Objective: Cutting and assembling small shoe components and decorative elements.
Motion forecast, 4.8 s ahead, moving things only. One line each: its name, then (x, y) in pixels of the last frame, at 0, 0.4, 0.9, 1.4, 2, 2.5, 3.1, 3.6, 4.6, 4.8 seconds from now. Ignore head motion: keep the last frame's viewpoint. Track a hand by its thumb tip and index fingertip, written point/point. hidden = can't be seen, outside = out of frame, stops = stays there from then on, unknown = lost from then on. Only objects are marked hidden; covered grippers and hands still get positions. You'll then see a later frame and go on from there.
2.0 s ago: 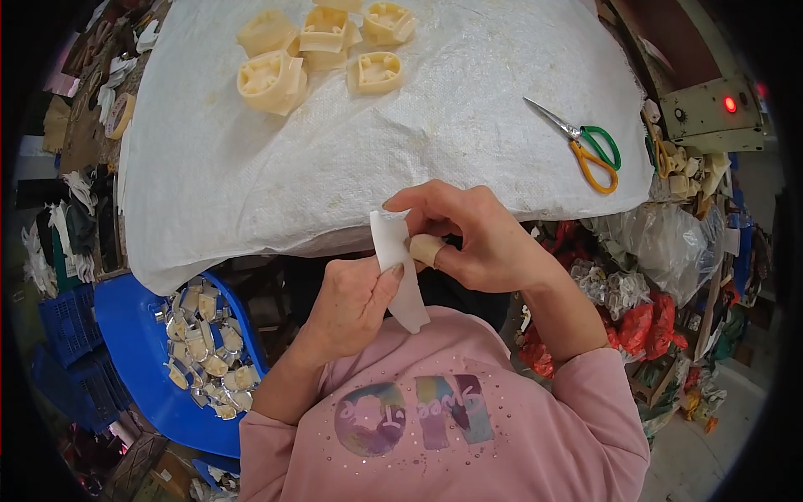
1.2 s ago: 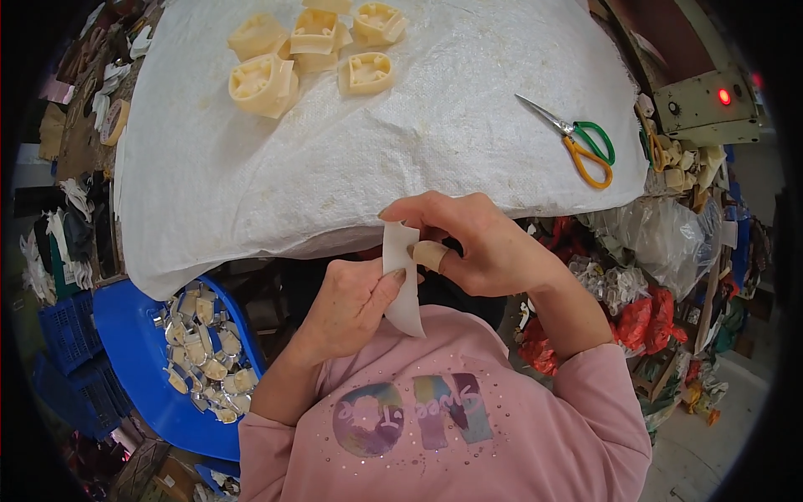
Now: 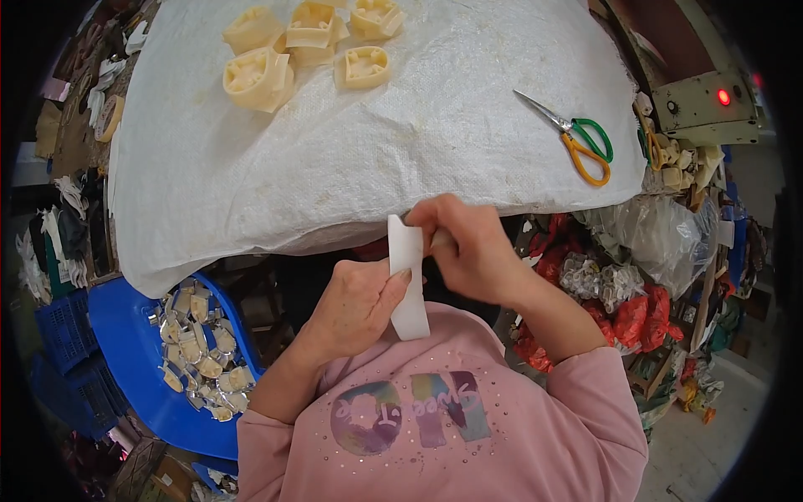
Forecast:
left hand: (404, 271)/(404, 282) (404, 270)/(412, 279) (402, 270)/(404, 280) (412, 277)/(401, 289) (402, 271)/(399, 282) (416, 281)/(406, 289) (409, 276)/(405, 287) (416, 280)/(404, 291) stops
right hand: (437, 244)/(410, 218) (427, 249)/(404, 204) (435, 239)/(422, 201) (431, 263)/(408, 221) (447, 244)/(425, 204) (436, 261)/(413, 218) (433, 257)/(417, 210) (430, 261)/(410, 227) (449, 259)/(421, 230) (445, 257)/(424, 220)

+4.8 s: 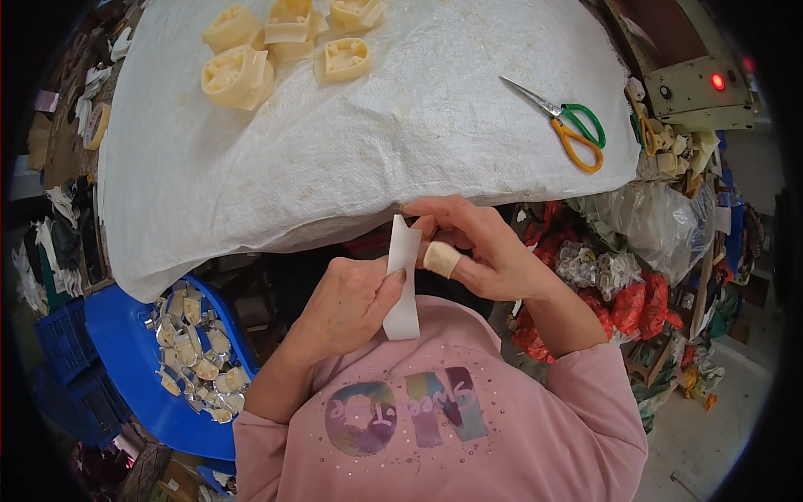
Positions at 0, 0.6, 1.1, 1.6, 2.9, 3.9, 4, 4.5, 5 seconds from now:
white strip with shiny silver side: (404, 275) (397, 272) (402, 271) (406, 279) (393, 265) (392, 265) (391, 265) (393, 255) (396, 238)
left hand: (403, 273)/(397, 286) (394, 273)/(397, 286) (398, 273)/(397, 281) (405, 276)/(401, 284) (392, 264)/(387, 273) (390, 259)/(389, 267) (388, 257)/(389, 265) (396, 254)/(391, 252) (385, 237)/(384, 227)
right hand: (432, 249)/(407, 212) (432, 245)/(407, 209) (418, 255)/(403, 202) (436, 263)/(405, 219) (407, 246)/(410, 236) (428, 245)/(416, 226) (428, 242)/(416, 225) (417, 243)/(415, 229) (427, 245)/(413, 219)

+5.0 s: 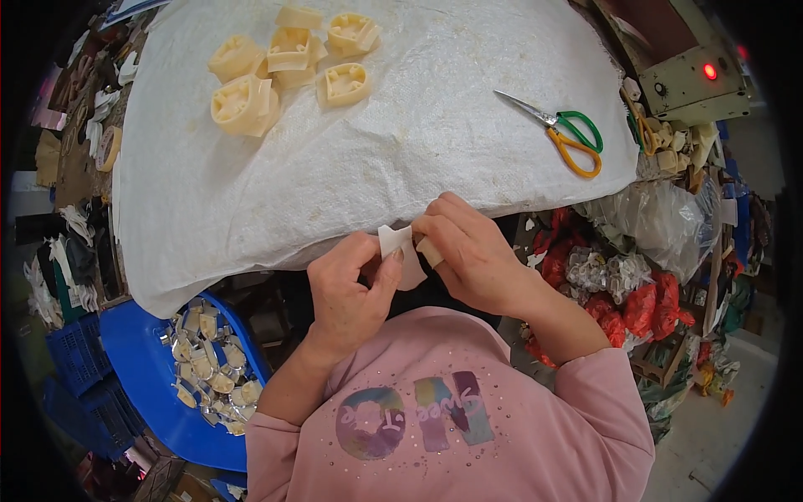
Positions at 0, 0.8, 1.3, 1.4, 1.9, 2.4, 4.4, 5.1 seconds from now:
white strip with shiny silver side: (401, 254) (409, 250) (404, 258) (403, 257) (402, 257) (401, 253) (381, 244) (324, 186)
left hand: (391, 252)/(390, 243) (398, 255)/(402, 245) (400, 245)/(397, 241) (400, 246)/(397, 243) (395, 246)/(385, 253) (395, 244)/(385, 251) (368, 238)/(367, 229) (273, 208)/(301, 199)
right hand: (431, 258)/(417, 235) (431, 259)/(429, 248) (433, 259)/(431, 245) (432, 262)/(432, 249) (428, 260)/(429, 250) (428, 259)/(427, 247) (393, 226)/(383, 204) (371, 86)/(334, 57)

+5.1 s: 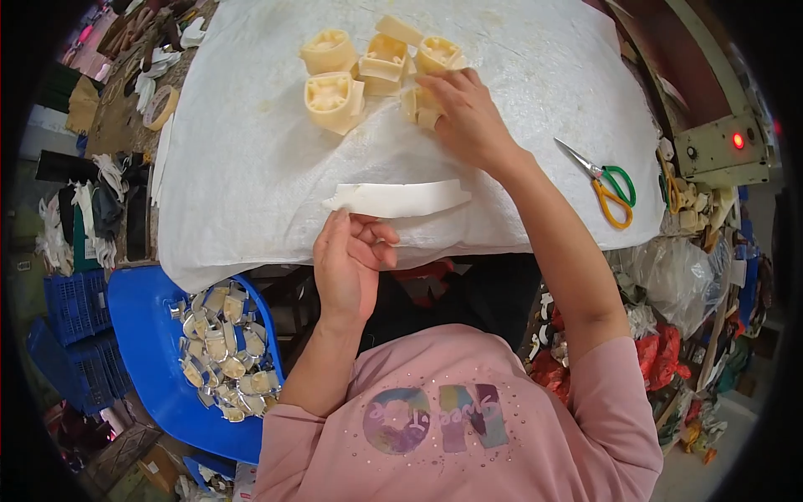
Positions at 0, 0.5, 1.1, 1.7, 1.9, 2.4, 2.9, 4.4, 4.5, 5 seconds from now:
white strip with shiny silver side: (399, 198) (415, 213) (441, 235) (402, 213) (422, 214) (401, 220) (407, 230) (419, 234) (415, 234) (437, 241)
cream plastic heel block: (423, 105) (493, 119) (540, 182) (569, 239) (513, 258) (460, 249) (466, 259) (465, 251) stops
left hand: (345, 208)/(373, 205) (391, 230)/(385, 223) (420, 258)/(425, 255) (397, 230)/(387, 227) (393, 233)/(379, 216) (377, 227)/(386, 196) (399, 239)/(423, 209) (418, 251)/(432, 216) (396, 241)/(414, 215) (429, 248)/(443, 234)
right hand: (449, 112)/(421, 78) (506, 134)/(502, 101) (553, 193)/(551, 169) (562, 262)/(585, 207) (506, 277)/(539, 226) (467, 267)/(475, 223) (467, 262)/(486, 246) (462, 259)/(481, 234) (467, 265)/(475, 243) (480, 274)/(470, 269)

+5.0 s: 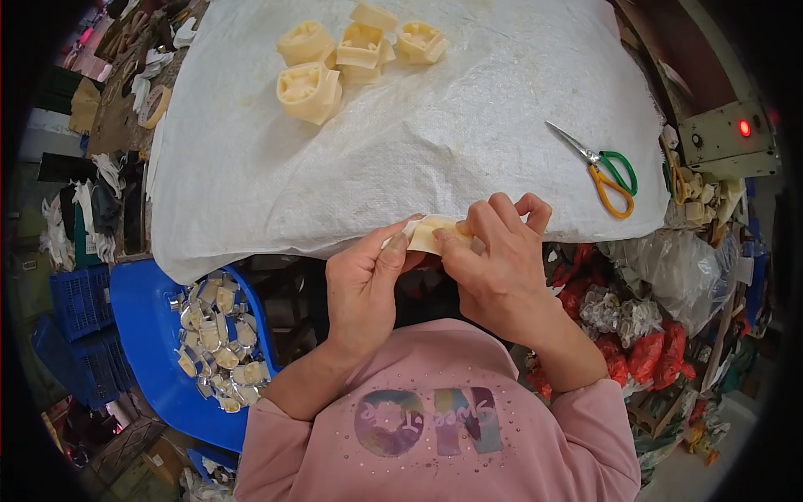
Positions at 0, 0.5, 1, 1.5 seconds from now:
white strip with shiny silver side: (412, 227) (427, 225) (418, 247) (422, 247)
cream plastic heel block: (435, 235) (441, 235) (440, 256) (443, 264)
left hand: (401, 235)/(419, 220) (422, 247)/(414, 220) (403, 251)/(449, 233) (434, 264)/(456, 249)
right hand: (461, 263)/(447, 257) (447, 260)/(445, 252) (446, 275)/(439, 262) (452, 279)/(449, 259)

